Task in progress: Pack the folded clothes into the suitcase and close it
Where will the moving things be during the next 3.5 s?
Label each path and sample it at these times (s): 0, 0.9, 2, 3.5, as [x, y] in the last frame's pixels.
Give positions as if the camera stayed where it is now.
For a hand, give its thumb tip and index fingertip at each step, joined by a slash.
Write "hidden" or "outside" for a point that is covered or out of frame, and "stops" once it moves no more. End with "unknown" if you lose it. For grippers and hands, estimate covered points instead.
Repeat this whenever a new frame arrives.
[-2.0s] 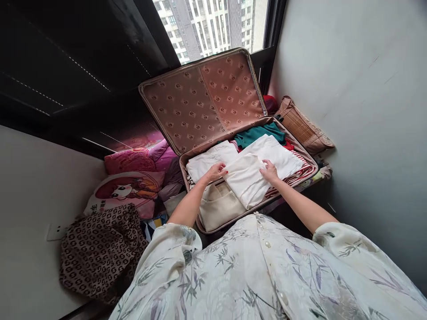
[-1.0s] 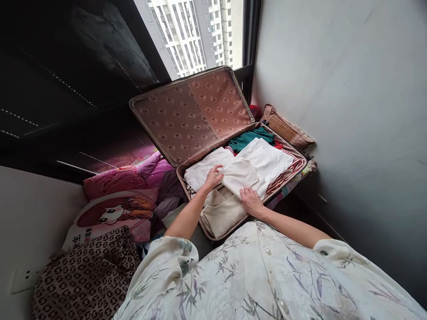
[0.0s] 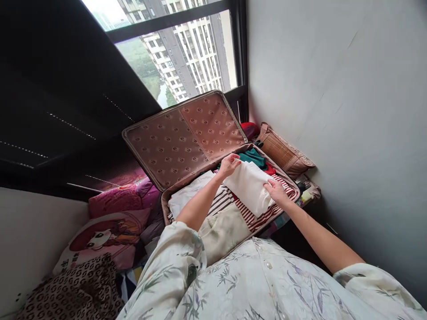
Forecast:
plain white garment: [250, 185] [253, 187] [242, 149] [259, 175]
left hand: [239, 162]/[239, 159] [236, 178]/[232, 178] [231, 148]/[230, 147] [242, 205]/[241, 196]
right hand: [263, 185]/[261, 186] [272, 192]/[268, 185] [269, 144]/[265, 145] [260, 189]/[258, 178]

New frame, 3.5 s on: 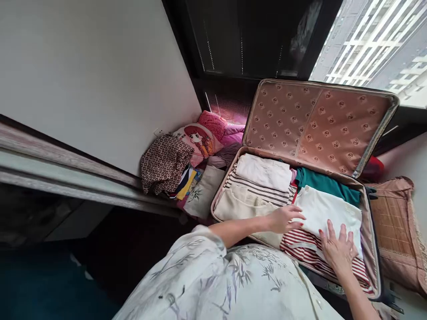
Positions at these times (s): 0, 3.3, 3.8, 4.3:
off-white bamboo-print garment: [204, 191] [258, 187] [307, 170] [333, 193]
left hand: [300, 226]/[304, 217] [240, 194]/[254, 193] [279, 173]/[296, 168] [309, 204]/[315, 192]
right hand: [322, 231]/[328, 221] [270, 196]/[275, 198] [318, 175]/[324, 175] unknown

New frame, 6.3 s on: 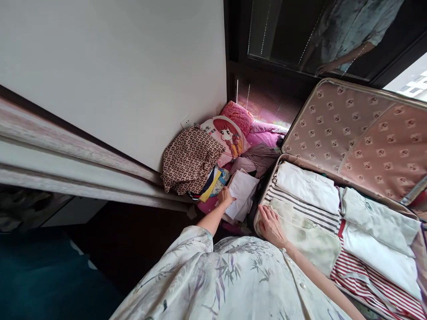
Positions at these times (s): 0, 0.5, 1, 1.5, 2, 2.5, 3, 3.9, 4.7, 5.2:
pale lavender folded garment: [240, 194] [239, 198] [247, 191] [292, 221] [296, 186] [293, 181] [290, 183] stops
pink leaf-print garment: hidden hidden hidden [245, 190] [245, 190] [245, 190] [241, 192] [236, 195] [237, 194] [221, 206]
left hand: [236, 199]/[228, 190] [240, 198]/[237, 194] [236, 191]/[239, 187] [287, 217]/[283, 202] [286, 190]/[287, 171] [285, 201]/[288, 190] unknown
right hand: [263, 221]/[257, 205] [265, 223]/[258, 206] [278, 211]/[270, 201] [299, 224]/[300, 217] [292, 197]/[303, 185] [284, 202]/[287, 192] [268, 187]/[268, 174] [242, 184]/[241, 183] [242, 185]/[242, 178] [232, 211]/[227, 209]

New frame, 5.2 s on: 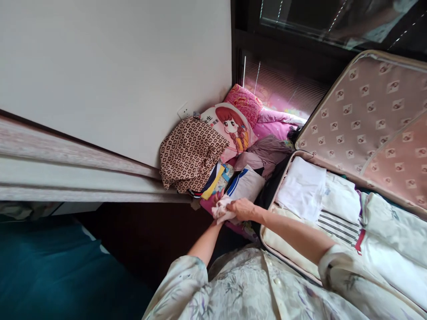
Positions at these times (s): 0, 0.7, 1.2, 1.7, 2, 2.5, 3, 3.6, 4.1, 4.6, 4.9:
pink leaf-print garment: [224, 210] [281, 224] [346, 223] [335, 213] [336, 213] stops
white garment with blue stripe: [246, 185] [246, 185] [246, 185] [246, 185] [246, 185] [244, 192] [245, 190] [245, 193] [256, 206] [279, 234] [358, 277]
right hand: [236, 214]/[231, 211] [306, 225]/[297, 207] [361, 198]/[361, 184] [315, 206]/[318, 193] [316, 206]/[319, 194] [317, 206]/[320, 193] [317, 205]/[320, 194] [315, 205]/[319, 193] [269, 202]/[273, 189] [315, 236]/[304, 210] [393, 292]/[389, 269]

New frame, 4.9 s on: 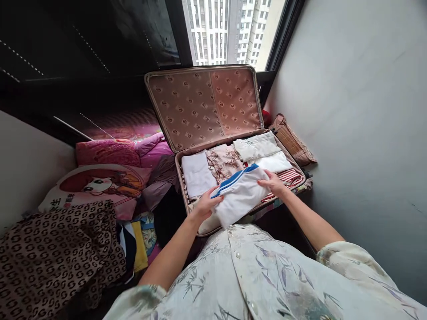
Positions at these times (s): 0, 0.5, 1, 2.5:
white garment with blue stripe: [239, 194] [277, 175] [278, 177] [267, 182]
left hand: [224, 199]/[223, 187] [270, 188]/[272, 171] [273, 196]/[271, 180] [172, 226]/[163, 228]
right hand: [258, 182]/[256, 172] [289, 168]/[291, 160] [273, 173]/[273, 164] [217, 203]/[208, 195]

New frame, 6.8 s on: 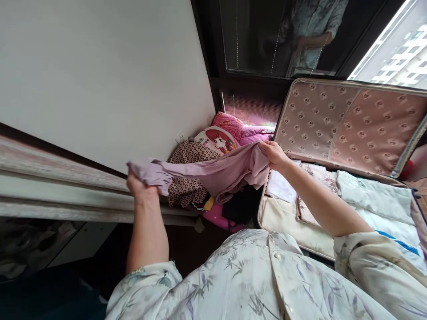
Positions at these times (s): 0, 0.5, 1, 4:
long mauve garment: [217, 173] [254, 186] [244, 185] [405, 208]
right hand: [254, 141]/[254, 146] [253, 162]/[254, 163] [239, 200]/[244, 177] unknown

